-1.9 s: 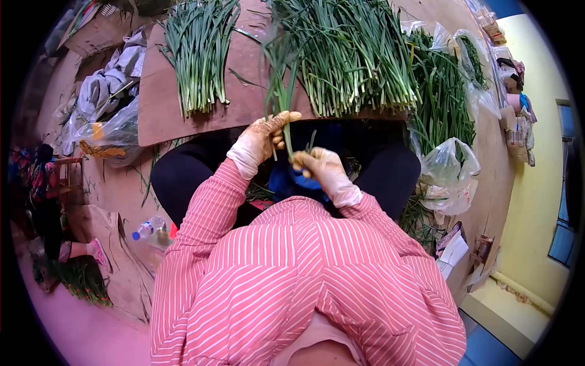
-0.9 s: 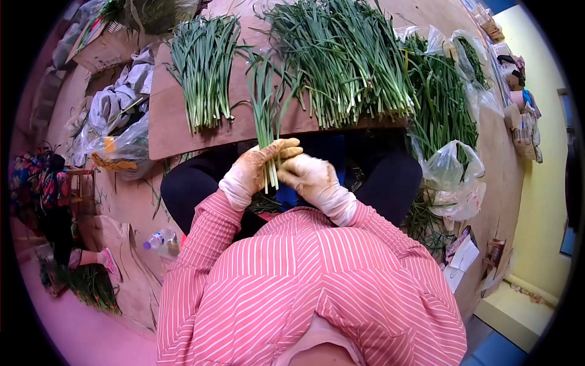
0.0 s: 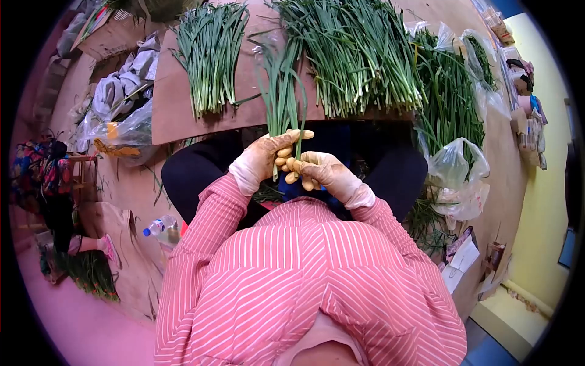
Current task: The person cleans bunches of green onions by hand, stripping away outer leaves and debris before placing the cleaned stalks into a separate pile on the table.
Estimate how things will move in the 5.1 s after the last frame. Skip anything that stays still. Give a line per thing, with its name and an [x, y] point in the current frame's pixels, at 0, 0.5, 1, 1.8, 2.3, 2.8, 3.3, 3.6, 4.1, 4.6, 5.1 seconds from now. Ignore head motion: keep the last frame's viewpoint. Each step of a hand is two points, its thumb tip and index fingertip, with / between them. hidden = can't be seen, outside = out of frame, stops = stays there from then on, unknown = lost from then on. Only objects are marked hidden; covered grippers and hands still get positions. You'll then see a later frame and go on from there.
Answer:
small bunch of green onions: [280, 108] [269, 103] [272, 108] [198, 24] [250, 46] [214, 58] [198, 66] hidden hidden hidden hidden
small bunch of green onions: hidden hidden hidden hidden hidden hidden hidden hidden [305, 80] [288, 96] [294, 93]
left hand: [292, 131]/[308, 135] [281, 118]/[297, 123] [275, 117]/[294, 116] [222, 32]/[241, 32] [259, 32]/[281, 36] [223, 42]/[221, 52] [196, 60]/[176, 58] [188, 52]/[166, 58] [267, 88]/[273, 97] [289, 121]/[298, 121] [291, 122]/[302, 124]
right hand: [295, 162]/[289, 170] [316, 175]/[314, 187] [281, 182]/[288, 193] [305, 162]/[311, 160] [271, 104]/[275, 82] [267, 119]/[272, 115] [310, 121]/[313, 122] [317, 120]/[319, 119] [299, 124]/[308, 132] [295, 127]/[296, 135] [292, 132]/[293, 137]

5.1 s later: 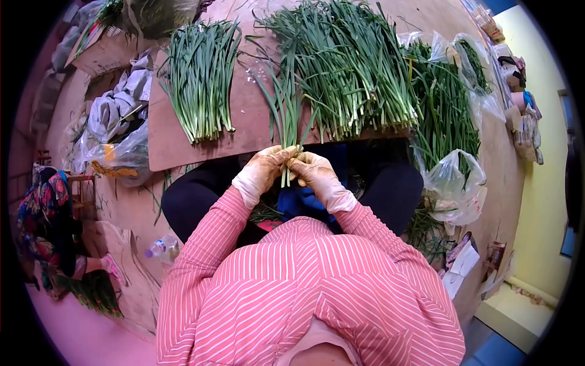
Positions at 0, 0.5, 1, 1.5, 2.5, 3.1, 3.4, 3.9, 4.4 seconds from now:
small bunch of green onions: [289, 119] [240, 111] [248, 126] [214, 152] [232, 168] [243, 141] [259, 154] [236, 178] [268, 166]
left hand: [287, 150]/[299, 150] [237, 131]/[257, 129] [268, 145]/[283, 145] [220, 179]/[250, 164] [237, 189]/[259, 194] [264, 161]/[276, 157] [270, 179]/[288, 179] [240, 214]/[265, 206] [281, 211]/[294, 213]
right hand: [289, 160]/[290, 164] [304, 211]/[312, 211] [304, 155]/[303, 169] [302, 139]/[312, 139] [284, 194]/[291, 198] [283, 178]/[297, 179] [278, 203]/[288, 209] [281, 145]/[291, 144] [266, 192]/[259, 194]

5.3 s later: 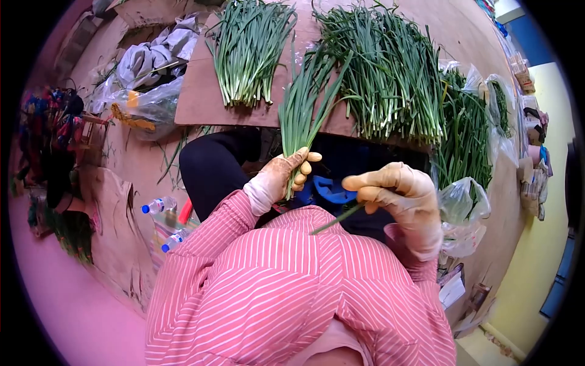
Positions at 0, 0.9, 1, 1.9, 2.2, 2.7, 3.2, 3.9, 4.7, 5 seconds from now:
small bunch of green onions: [300, 124] [318, 125] [322, 125] [324, 125] [303, 80] [297, 50] [307, 81] [311, 91] [311, 68] [313, 85]
left hand: [301, 147]/[317, 157] [307, 146]/[326, 165] [311, 141]/[334, 157] [339, 156]/[348, 159] [338, 101]/[347, 96] [311, 51]/[323, 56] [312, 71]/[323, 75] [302, 81]/[318, 90] [327, 80]/[335, 75] [326, 94]/[318, 98]
right hand: [364, 197]/[357, 180] [326, 182]/[320, 166] [318, 196]/[312, 181] [318, 181]/[316, 191] [320, 171]/[328, 169] [342, 114]/[344, 106] [322, 117]/[302, 128] [319, 128]/[300, 145] [314, 143]/[321, 133] [323, 139]/[330, 137]

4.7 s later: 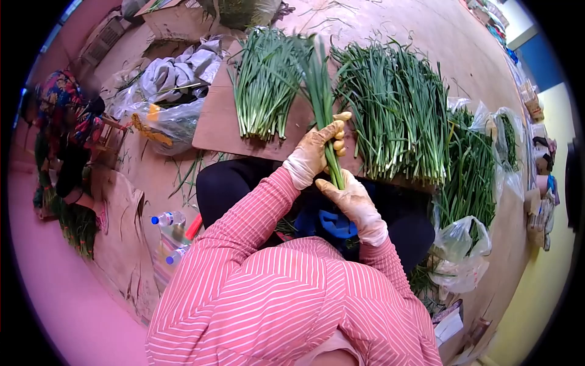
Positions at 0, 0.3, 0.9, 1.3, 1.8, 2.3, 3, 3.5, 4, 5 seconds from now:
small bunch of green onions: [323, 110] [324, 124] [209, 75] [244, 82] [251, 73] hidden hidden hidden hidden hidden
green onion stalk: hidden hidden hidden hidden hidden hidden [337, 156] [263, 166] [308, 122] [250, 67]
left hand: [337, 123]/[345, 117] [336, 134]/[329, 137] [225, 70]/[222, 68] [250, 81]/[231, 71] [260, 75]/[235, 64] [254, 76]/[230, 67] [324, 172]/[326, 180] [203, 231]/[232, 227] [303, 130]/[324, 133] [263, 78]/[259, 82]
right hand: [320, 182]/[329, 172] [330, 177]/[337, 176] [316, 174]/[328, 149] [323, 160]/[330, 145] [322, 134]/[336, 138] [301, 203]/[310, 201] [309, 204]/[310, 213] [355, 195]/[356, 201] [326, 161]/[320, 173] [328, 194]/[331, 201]

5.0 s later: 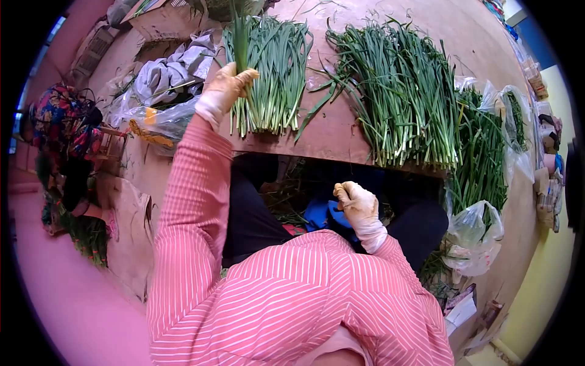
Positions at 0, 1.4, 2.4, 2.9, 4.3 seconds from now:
thin green onion stalk: hidden [348, 163] [324, 154] [321, 138] hidden
left hand: [256, 70]/[253, 74] [353, 170]/[357, 178] [329, 161]/[342, 161] [339, 157]/[348, 162] [277, 72]/[271, 59]
right hand: [336, 187]/[340, 193] [335, 202]/[333, 206] [324, 194]/[324, 216] [343, 182]/[338, 193] [413, 165]/[410, 161]

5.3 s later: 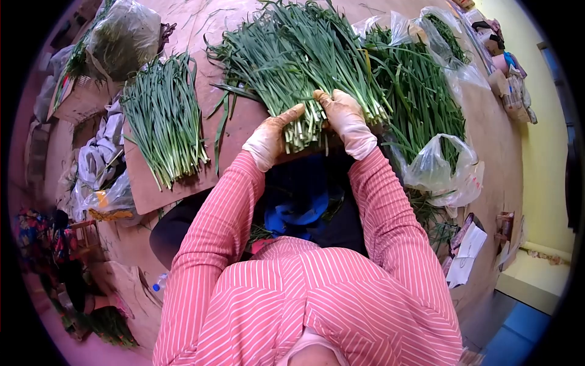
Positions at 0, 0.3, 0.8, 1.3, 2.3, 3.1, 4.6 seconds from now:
large bunch of green onions: [279, 90] [245, 99] [241, 102] [153, 185] [307, 117] [342, 128] [387, 119]
loose green onion leaf: [219, 135] [219, 135] [219, 135] [219, 135] [219, 135] [219, 135] [257, 122]
left hand: [300, 106]/[314, 110] [248, 123]/[254, 125] [246, 137]/[253, 143] [166, 276]/[192, 233] [210, 195]/[216, 182] [259, 188]/[240, 155] [251, 164]/[247, 155]
right hand: [314, 92]/[330, 101] [319, 96]/[335, 104] [269, 126]/[281, 76] [280, 108]/[289, 69] [323, 83]/[309, 79] [378, 95]/[357, 61] [423, 103]/[407, 56]

